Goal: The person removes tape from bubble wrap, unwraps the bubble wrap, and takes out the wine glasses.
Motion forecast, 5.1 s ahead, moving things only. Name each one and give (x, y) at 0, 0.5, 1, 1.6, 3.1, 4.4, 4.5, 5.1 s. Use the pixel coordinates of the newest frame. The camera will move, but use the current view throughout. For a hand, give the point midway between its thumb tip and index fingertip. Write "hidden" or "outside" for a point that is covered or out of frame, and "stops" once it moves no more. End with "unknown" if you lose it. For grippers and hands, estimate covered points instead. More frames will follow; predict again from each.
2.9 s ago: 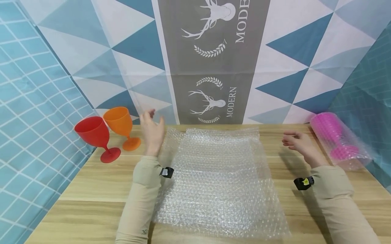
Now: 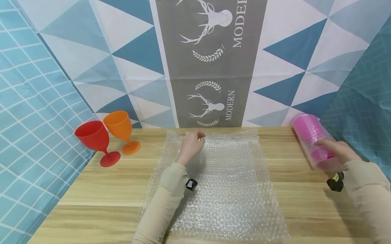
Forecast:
pink plastic wine glass: (314, 139) (310, 138) (300, 133) (276, 126) (224, 155) (224, 162) stops
small bubble wrap sheet: (316, 143) (311, 142) (300, 138) (277, 132) (225, 162) (223, 170) stops
left hand: (200, 137) (197, 133) (194, 131) (195, 134) (207, 132) (222, 138) stops
right hand: (324, 146) (316, 142) (298, 138) (277, 132) (225, 160) (225, 165) (225, 165) (226, 143)

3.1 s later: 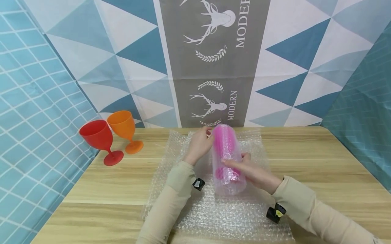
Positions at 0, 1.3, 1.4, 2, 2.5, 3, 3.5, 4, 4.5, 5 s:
small bubble wrap sheet: (228, 161) (226, 170) stops
left hand: (209, 132) (225, 138) (225, 138) (223, 138) (221, 136) (221, 135) (221, 134) (218, 133) (216, 135) (212, 136)
right hand: (227, 159) (228, 164) (227, 164) (229, 143) (227, 143) (226, 144) (227, 144) (229, 143) (234, 144) (237, 143)

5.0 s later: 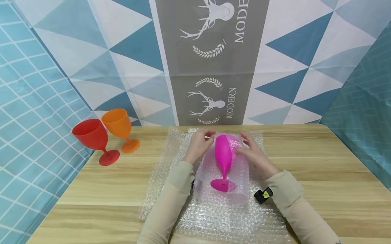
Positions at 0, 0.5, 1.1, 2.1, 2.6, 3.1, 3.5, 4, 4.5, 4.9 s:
small bubble wrap sheet: (223, 169) (224, 170) (225, 170) (228, 170) (229, 169) (231, 169) stops
left hand: (211, 135) (209, 136) (207, 138) (204, 137) (201, 135) (199, 136) (198, 137) (196, 139) (194, 140) (192, 142)
right hand: (235, 142) (231, 145) (235, 145) (241, 143) (244, 140) (248, 141) (253, 141) (256, 141) (259, 143) (260, 145)

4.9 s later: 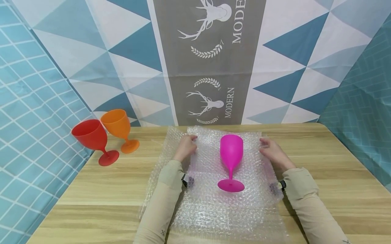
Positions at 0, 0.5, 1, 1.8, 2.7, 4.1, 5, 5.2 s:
left hand: (191, 142) (191, 143) (191, 143) (185, 131) (196, 117) (231, 139) (225, 137) (223, 136)

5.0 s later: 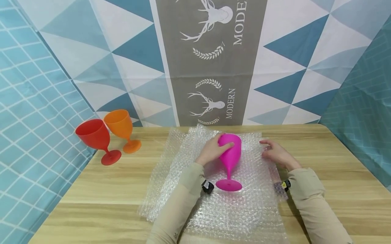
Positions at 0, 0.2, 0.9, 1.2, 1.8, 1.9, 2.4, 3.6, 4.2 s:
pink plastic wine glass: (230, 160) (227, 159) (218, 149) (214, 145) (203, 139) (202, 138) (193, 134) (163, 127) (143, 131)
left hand: (226, 137) (224, 136) (213, 129) (207, 126) (194, 120) (193, 120) (181, 115) (145, 111) (127, 116)

